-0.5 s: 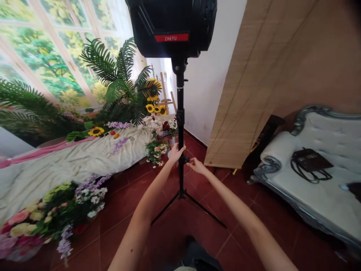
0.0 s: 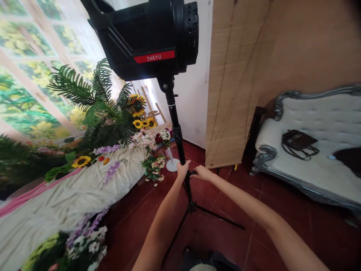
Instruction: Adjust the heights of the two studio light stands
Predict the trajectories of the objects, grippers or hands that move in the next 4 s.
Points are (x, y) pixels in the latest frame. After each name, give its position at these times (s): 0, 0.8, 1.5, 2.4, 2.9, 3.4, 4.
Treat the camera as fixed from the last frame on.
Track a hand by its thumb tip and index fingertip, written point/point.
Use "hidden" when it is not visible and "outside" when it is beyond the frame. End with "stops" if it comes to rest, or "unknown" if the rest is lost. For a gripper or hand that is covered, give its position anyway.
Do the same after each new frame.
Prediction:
light stand with black ZHEYU LED light: (178, 134) (178, 132) (178, 138) (181, 149) (182, 150) stops
right hand: (190, 177)/(194, 176) (190, 170)/(193, 175) (192, 174)/(192, 172) (193, 173)/(194, 173) (194, 173)/(195, 172) (194, 170)/(194, 172) (193, 169)/(195, 177)

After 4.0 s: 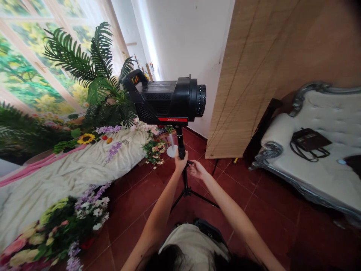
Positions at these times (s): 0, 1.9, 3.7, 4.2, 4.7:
light stand with black ZHEYU LED light: (180, 140) (183, 160) hidden hidden hidden
left hand: (188, 151)/(184, 150) outside unknown

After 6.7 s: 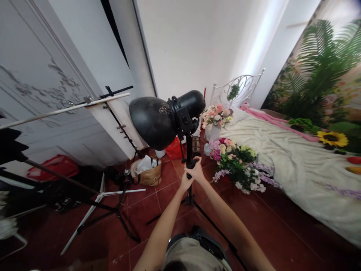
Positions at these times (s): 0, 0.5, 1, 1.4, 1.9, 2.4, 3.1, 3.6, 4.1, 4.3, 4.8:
light stand with black dome reflector lamp: (190, 153) (189, 157) (189, 156) (189, 157) (190, 157) (190, 158) (189, 157) (192, 158) outside hidden hidden
right hand: (186, 167)/(194, 160) (200, 170)/(198, 168) (194, 164)/(194, 165) (194, 168)/(194, 170) unknown

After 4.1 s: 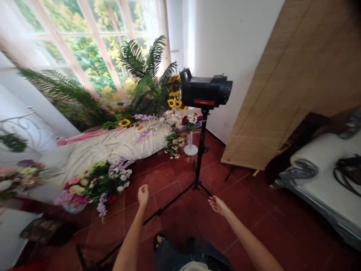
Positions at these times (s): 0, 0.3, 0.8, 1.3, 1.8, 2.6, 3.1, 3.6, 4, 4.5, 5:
light stand with black ZHEYU LED light: (202, 137) (202, 137) (202, 127) (203, 128) (203, 128) (204, 121) (206, 106) (206, 102) (205, 108) stops
left hand: (147, 185)/(147, 186) (194, 149)/(192, 147) (209, 137)/(206, 139) stops
right hand: (212, 195)/(210, 197) (214, 163)/(212, 163) (209, 143)/(210, 145) (207, 145)/(208, 145) (209, 143)/(211, 143) (201, 130)/(202, 128) (202, 109)/(203, 107) (201, 106)/(205, 101) (211, 140)/(210, 138) (211, 141)/(212, 142) (209, 143)/(208, 147)

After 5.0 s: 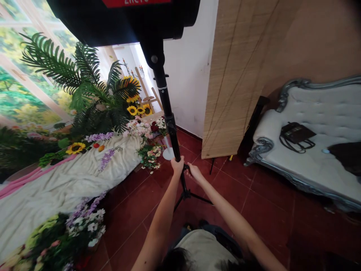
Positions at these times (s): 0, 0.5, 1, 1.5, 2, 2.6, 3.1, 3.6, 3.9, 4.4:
left hand: (183, 157)/(182, 160) (183, 156)/(182, 160) (184, 156)/(183, 159) (184, 156)/(183, 159) (184, 156)/(183, 159) (186, 155)/(185, 159) (183, 227)/(183, 230) outside unknown
right hand: (188, 164)/(188, 170) (192, 166)/(189, 171) (188, 164)/(190, 168) (189, 166)/(189, 167) (187, 166)/(189, 170) (191, 163)/(193, 173) (191, 167)/(193, 177) outside outside unknown

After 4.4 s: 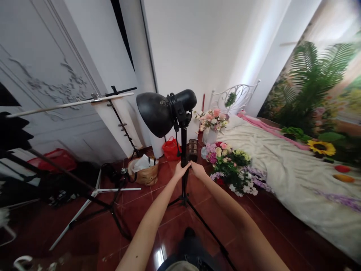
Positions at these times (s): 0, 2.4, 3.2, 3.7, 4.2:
light stand with black dome reflector lamp: (184, 149) (181, 148) (185, 130) stops
right hand: (192, 168)/(190, 164) (179, 158)/(187, 152) (178, 132)/(190, 128) (178, 132)/(191, 129) (187, 153)/(195, 143)

